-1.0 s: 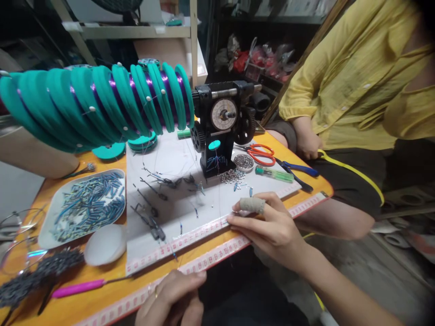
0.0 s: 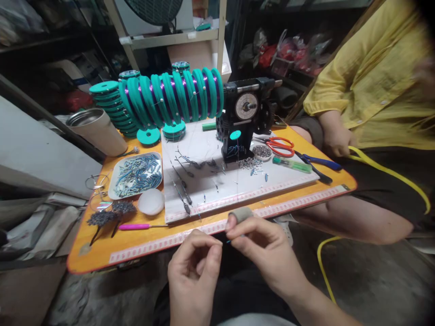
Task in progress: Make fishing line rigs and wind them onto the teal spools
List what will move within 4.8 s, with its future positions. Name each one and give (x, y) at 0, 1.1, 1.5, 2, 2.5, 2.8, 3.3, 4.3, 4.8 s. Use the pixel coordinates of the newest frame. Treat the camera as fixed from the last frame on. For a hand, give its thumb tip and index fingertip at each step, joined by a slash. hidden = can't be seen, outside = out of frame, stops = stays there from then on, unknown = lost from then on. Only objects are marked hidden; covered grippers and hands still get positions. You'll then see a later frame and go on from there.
green lighter: (292, 164) (292, 158) (299, 231) (284, 229) (286, 229) (286, 227) (270, 239) (297, 228) (284, 164)
fishing line rig with small blue fittings: (226, 242) (272, 239) (269, 232) (268, 232) (267, 232) (266, 231) (266, 229) (265, 238) (222, 243)
left hand: (216, 244)/(219, 249) (258, 242)/(272, 240) (258, 235)/(270, 230) (258, 236)/(268, 229) (258, 236)/(267, 228) (257, 238)/(265, 231) (258, 234)/(262, 227) (253, 242)/(259, 238) (215, 247)/(218, 249)
right hand: (230, 241)/(229, 237) (297, 161)/(293, 154) (311, 217)/(288, 243) (276, 230)/(264, 231) (271, 226)/(268, 234) (280, 225)/(270, 232) (269, 219)/(269, 249) (315, 225)/(281, 227) (281, 165)/(286, 158)

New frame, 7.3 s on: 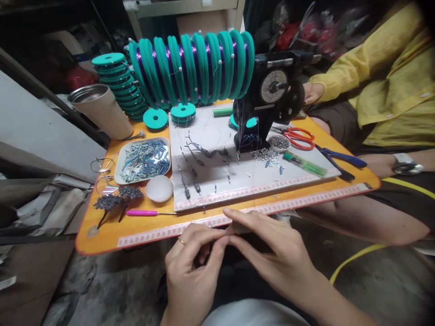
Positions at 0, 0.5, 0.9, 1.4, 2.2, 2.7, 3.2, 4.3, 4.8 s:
fishing line rig with small blue fittings: (228, 235) (226, 238) (233, 230) (232, 232) (230, 234) (230, 234) (229, 232) (237, 238) (232, 234)
left hand: (221, 240)/(226, 237) (222, 241)/(226, 244) (224, 243)/(230, 234) (223, 243)/(227, 238) (221, 243)/(227, 238) (223, 242)/(227, 239) (221, 242)/(227, 234) (228, 243)/(238, 238) (220, 233)/(227, 238)
right hand: (237, 239)/(227, 213) (225, 239)/(224, 234) (234, 229)/(232, 227) (232, 230)/(230, 230) (232, 231)/(227, 231) (230, 232)/(228, 231) (231, 234)/(229, 228) (242, 249)/(235, 241) (286, 139)/(282, 138)

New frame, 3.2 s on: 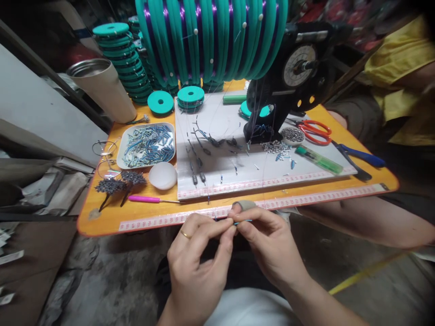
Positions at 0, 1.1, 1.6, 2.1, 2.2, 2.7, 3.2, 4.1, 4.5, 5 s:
fishing line rig with small blue fittings: (236, 224) (245, 231) (239, 226) (237, 224) (237, 224) (235, 226) (239, 232) (231, 188) (235, 186) (240, 186)
left hand: (226, 233)/(235, 225) (233, 234)/(246, 230) (226, 224)/(234, 230) unknown
right hand: (238, 225)/(237, 220) (250, 242)/(243, 233) (302, 131)/(298, 129) (319, 135)/(313, 139) (303, 168)/(297, 171) (252, 224)/(248, 219) (243, 237)/(243, 224) (277, 188)/(273, 176) (258, 200)/(249, 183) (281, 200)/(275, 179)

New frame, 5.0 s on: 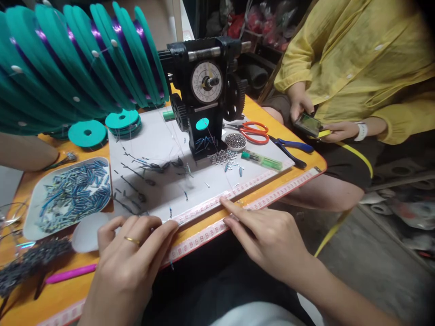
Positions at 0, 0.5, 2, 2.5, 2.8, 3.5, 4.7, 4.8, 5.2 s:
fishing line rig with small blue fittings: (187, 219) (186, 220) (180, 222) (170, 271) (164, 292) (154, 295) (145, 308) (152, 307) (156, 315)
left hand: (169, 235)/(175, 225) (165, 234)/(173, 223) (161, 235)/(170, 230) (158, 274)/(161, 272) (156, 294)/(159, 293) (153, 305)/(142, 303) (147, 316)/(153, 320) (148, 316)/(153, 322) (152, 321)/outside
right hand: (231, 220)/(222, 199) (231, 222)/(223, 200) (231, 222)/(223, 199) (186, 272)/(171, 257) (176, 297)/(167, 299) (163, 301)/(154, 300) (171, 300)/(142, 303) (210, 270)/(187, 265) (255, 230)/(243, 230)

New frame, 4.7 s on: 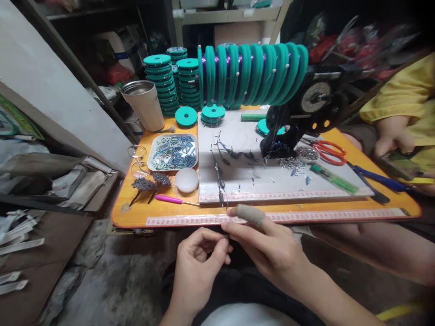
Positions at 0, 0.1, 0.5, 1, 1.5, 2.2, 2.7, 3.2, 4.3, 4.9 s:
fishing line rig with small blue fittings: (228, 235) (230, 237) (238, 241) (266, 225) (279, 218) (259, 201) (276, 213) (271, 215) (274, 217) (298, 223)
left hand: (229, 240)/(228, 246) (230, 239)/(229, 247) (238, 241)/(235, 252) (267, 228)/(266, 233) (282, 219)/(275, 227) (252, 208)/(260, 211) (271, 215)/(269, 223) (265, 220)/(268, 224) (276, 219)/(275, 225) (301, 227)/(305, 235)
right hand: (247, 238)/(233, 228) (278, 235)/(276, 216) (319, 231)/(311, 223) (298, 262)/(283, 242) (327, 237)/(331, 221) (270, 194)/(258, 196) (296, 201)/(295, 194) (293, 225)/(281, 219) (278, 228)/(274, 224) (314, 241)/(299, 232)

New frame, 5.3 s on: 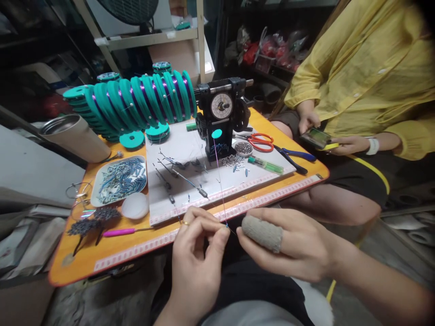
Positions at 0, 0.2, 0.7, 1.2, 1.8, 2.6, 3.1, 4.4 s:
fishing line rig with small blue fittings: (227, 225) (222, 227) (211, 223) (212, 227) (214, 226) (215, 227) (213, 229) (216, 231)
left hand: (226, 230)/(227, 240) (215, 238)/(221, 236) (205, 233)/(213, 231) (212, 224)/(208, 238) (206, 228)/(212, 230) (213, 227)/(210, 243) (210, 235)/(214, 242) (211, 231)/(211, 243)
right hand: (249, 243)/(239, 248) (237, 239)/(229, 240) (207, 207)/(197, 211) (215, 234)/(219, 238) (217, 229)/(216, 232) (217, 242)/(217, 237) (208, 211)/(203, 213) (216, 246)/(214, 237)

